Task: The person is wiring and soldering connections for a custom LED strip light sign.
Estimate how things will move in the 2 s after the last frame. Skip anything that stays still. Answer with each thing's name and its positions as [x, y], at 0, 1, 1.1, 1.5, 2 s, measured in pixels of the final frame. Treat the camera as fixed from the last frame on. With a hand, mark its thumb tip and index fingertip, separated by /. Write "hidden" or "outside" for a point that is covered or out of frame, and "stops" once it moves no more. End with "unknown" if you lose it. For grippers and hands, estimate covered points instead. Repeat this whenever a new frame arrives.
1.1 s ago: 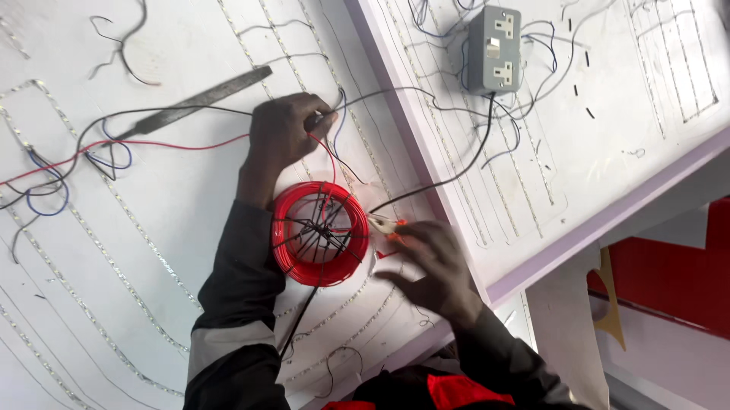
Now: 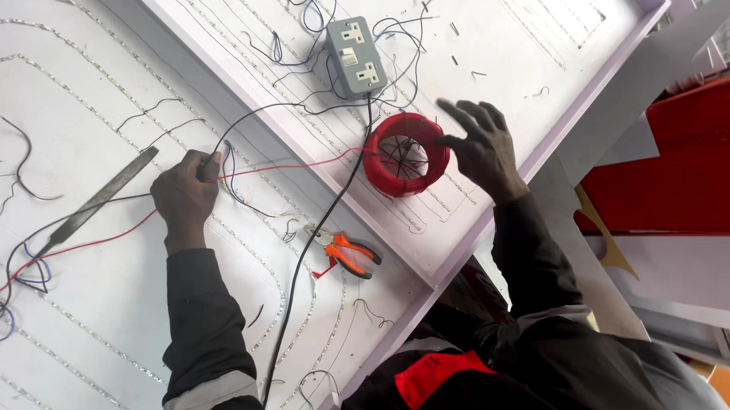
coil of red wire: [406, 154] [325, 226] [323, 232] [401, 134] [408, 77]
left hand: [216, 157]/[209, 165] [262, 203]/[254, 177] [250, 215]/[248, 200] [204, 277]/[200, 275] [212, 340]/[213, 356]
right hand: [454, 138]/[435, 140] [329, 219]/[330, 210] [324, 214]/[328, 213] [403, 99]/[425, 97] [397, 58]/[401, 48]

